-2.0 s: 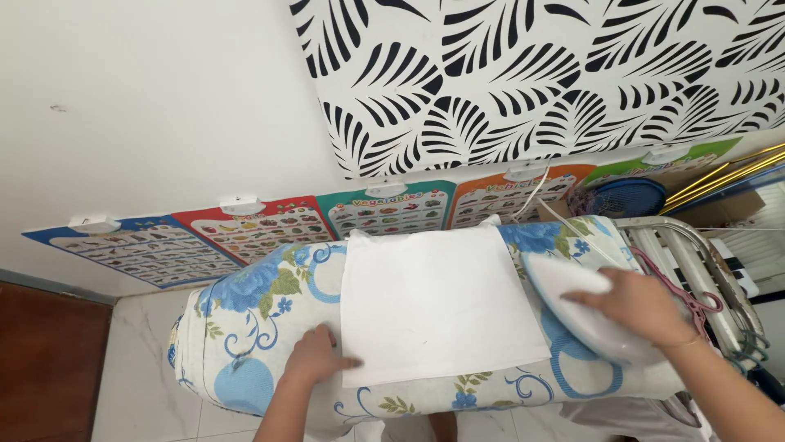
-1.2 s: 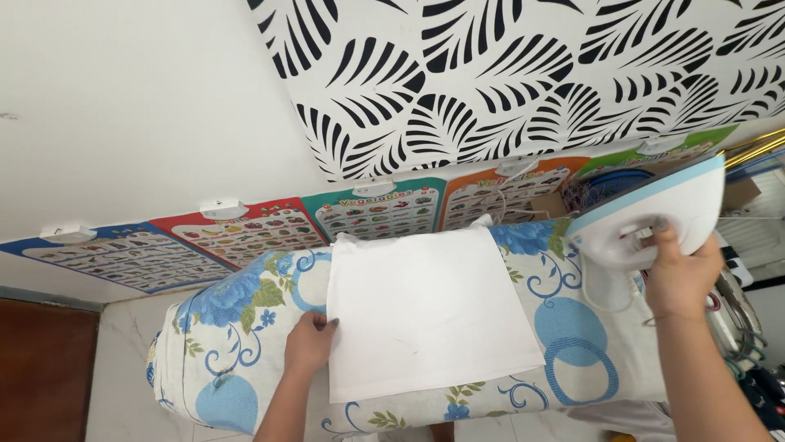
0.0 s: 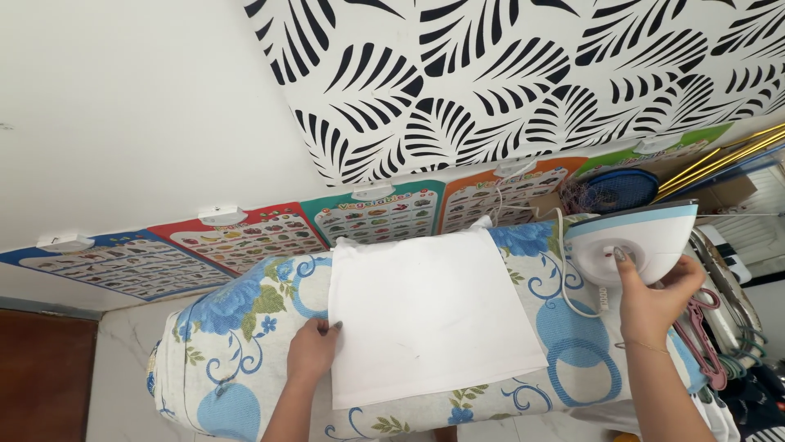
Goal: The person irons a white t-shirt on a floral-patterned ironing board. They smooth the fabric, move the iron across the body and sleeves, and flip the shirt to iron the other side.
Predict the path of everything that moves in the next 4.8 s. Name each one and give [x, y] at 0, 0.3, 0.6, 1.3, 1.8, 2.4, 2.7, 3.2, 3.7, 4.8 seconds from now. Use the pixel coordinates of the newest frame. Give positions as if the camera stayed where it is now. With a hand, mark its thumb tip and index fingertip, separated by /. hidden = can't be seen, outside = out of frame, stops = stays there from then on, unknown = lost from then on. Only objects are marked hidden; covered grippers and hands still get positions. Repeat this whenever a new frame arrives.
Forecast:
white t-shirt: [429, 317] [429, 317] [430, 323] [436, 319] [440, 313] [441, 299] [449, 322] [448, 324] [444, 324] [442, 326]
left hand: [336, 327]/[328, 331] [335, 313]/[326, 316] [335, 276]/[342, 281] [339, 257]/[335, 267] [357, 303]/[347, 318] [349, 312]/[335, 267] [343, 402]/[370, 371] [360, 284]/[362, 291] [329, 274]/[322, 284] [351, 327]/[347, 344]
right hand: [621, 263]/[669, 259] [615, 287]/[640, 290] [503, 251]/[514, 243] [497, 242]/[505, 252] [504, 277]/[512, 278] [547, 292]/[534, 257] [559, 348]/[541, 304] [520, 256]/[525, 260] [525, 239]/[539, 233] [525, 299]/[537, 304]

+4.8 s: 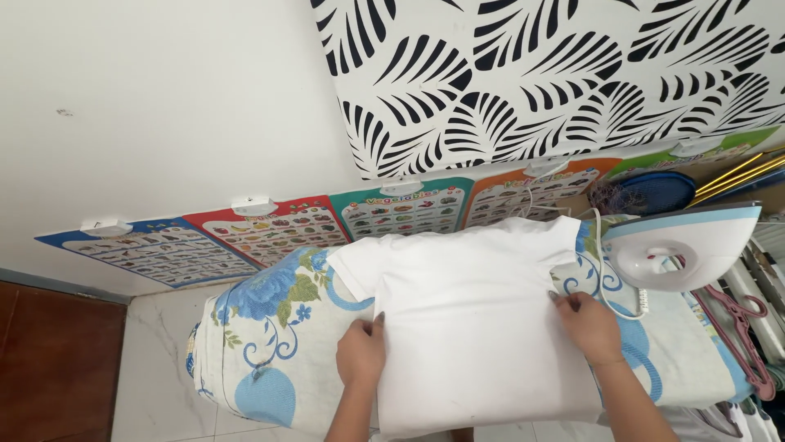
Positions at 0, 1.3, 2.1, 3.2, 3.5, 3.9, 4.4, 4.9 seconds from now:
white and blue clothes iron: [678, 248] [676, 247] [473, 348] [519, 294] [439, 337] [424, 291] [427, 290] [459, 285]
left hand: [380, 319]/[375, 336] [384, 353]/[374, 360] [400, 408]/[356, 318] [398, 412]/[359, 319] [395, 414]/[359, 319] stops
right hand: [556, 299]/[568, 306] [667, 281]/[691, 269] [478, 368]/[488, 337] [509, 291]/[541, 273] [454, 358]/[472, 331] [424, 297]/[450, 277] [424, 293]/[451, 274] [450, 279]/[481, 265]

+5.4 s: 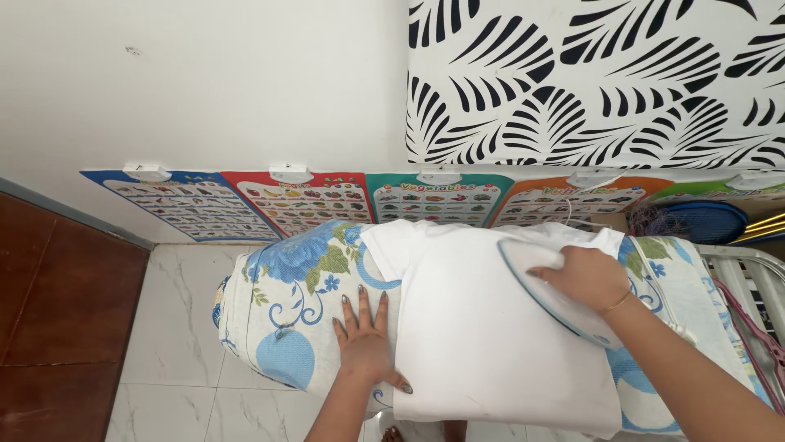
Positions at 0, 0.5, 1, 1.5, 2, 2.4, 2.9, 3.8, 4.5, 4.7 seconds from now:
white and blue clothes iron: [559, 290] [481, 295] [460, 306] [459, 313] [492, 304] [571, 299] [589, 305] [560, 356] [569, 340] [538, 378]
left hand: [406, 396]/[378, 297] [405, 269]/[393, 268] [382, 264]/[376, 265] [385, 266]/[377, 268] [401, 290]/[370, 266] [413, 308]/[373, 269] stops
right hand: [530, 275]/[564, 274] [468, 312]/[487, 289] [447, 325]/[466, 306] [449, 332]/[468, 314] [467, 301]/[496, 291] [543, 277]/[577, 275] [559, 285]/[595, 282] [540, 373]/[561, 350] [543, 343]/[575, 334] [520, 397]/[541, 373]

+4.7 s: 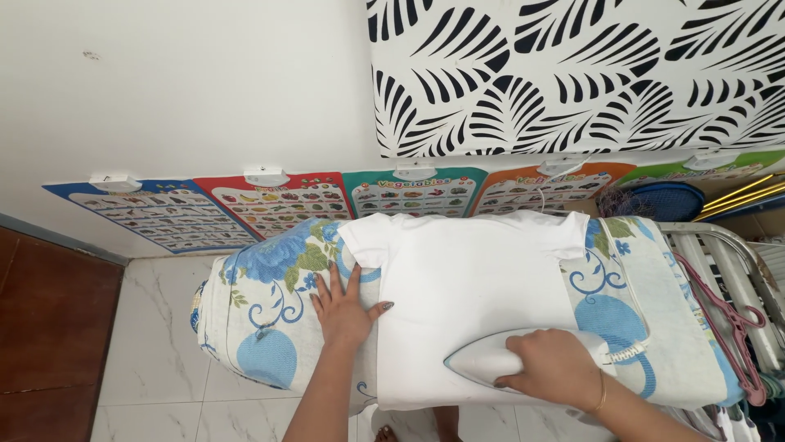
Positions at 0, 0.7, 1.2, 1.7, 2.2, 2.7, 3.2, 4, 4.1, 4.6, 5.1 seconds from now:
white and blue clothes iron: [518, 360] [517, 298] [440, 356] [459, 309] [440, 338] [543, 266] [561, 317] [704, 201] [697, 205] [683, 228] [667, 232]
left hand: [391, 306]/[355, 267] [382, 298]/[356, 266] [380, 298]/[358, 267] [368, 293]/[360, 268] [371, 288]/[359, 268] [388, 306]/[356, 268] [387, 306]/[354, 268] [379, 308]/[346, 270] [378, 308]/[347, 269] [375, 307]/[344, 270] [374, 306]/[341, 277]
right hand: [501, 380]/[521, 356] [492, 299]/[518, 274] [433, 395]/[448, 371] [442, 326]/[466, 307] [426, 371]/[446, 348] [516, 248]/[549, 252] [539, 323]/[566, 309] [709, 209]/[705, 204] [701, 216]/[701, 210] [681, 240]/[681, 234] [654, 265]/[690, 257]

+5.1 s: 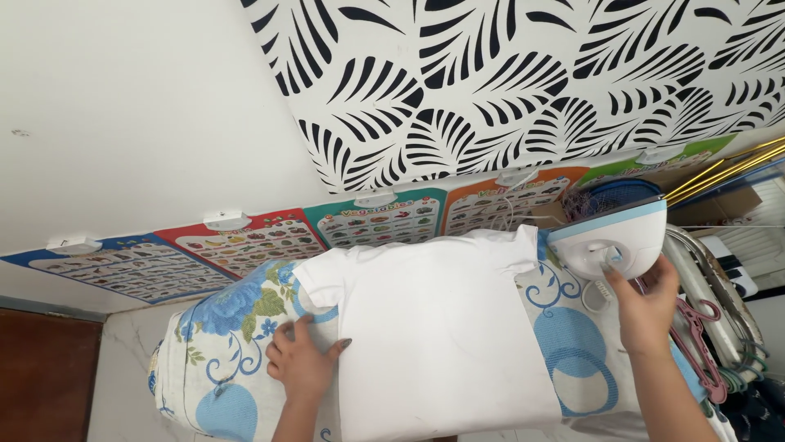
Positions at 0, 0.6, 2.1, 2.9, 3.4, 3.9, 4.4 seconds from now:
white t-shirt: [437, 331] [437, 337] [450, 362] [439, 349] [436, 346] [446, 343] [437, 333]
left hand: [344, 346]/[308, 321] [373, 357]/[366, 357] outside/[376, 421] [323, 314]/[313, 325] [327, 325]/[311, 326] [369, 285]/[355, 269] [447, 248]/[444, 248]
right hand: [609, 271]/[644, 258] [522, 340]/[521, 339] [554, 410]/[540, 377] [515, 272]/[520, 260] [525, 290]/[558, 280] [549, 302]/[571, 285] [537, 328]/[536, 294]

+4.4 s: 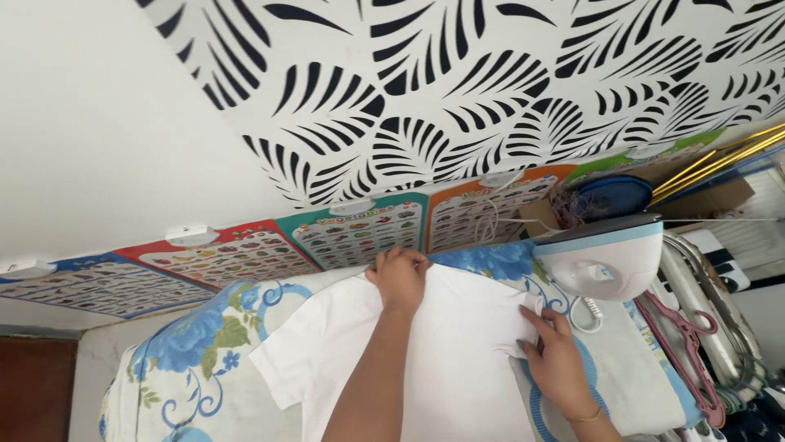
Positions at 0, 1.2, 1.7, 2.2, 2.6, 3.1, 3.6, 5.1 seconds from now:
white and blue clothes iron: [601, 260] [566, 249] [524, 347] [521, 334] [509, 324] [533, 336] [514, 342] [463, 332]
left hand: [428, 265]/[425, 265] [423, 281]/[410, 260] [422, 282]/[413, 265] [417, 281]/[412, 262] [416, 281]/[412, 263] [416, 284]/[412, 267] [419, 284]/[412, 265] [328, 312]/[316, 303]
right hand: [523, 347]/[522, 311] [576, 265]/[590, 251] [505, 339]/[533, 335] [500, 323]/[530, 317] [486, 302]/[517, 301] [515, 319]/[549, 319] [494, 326]/[526, 321] [457, 353]/[469, 320]

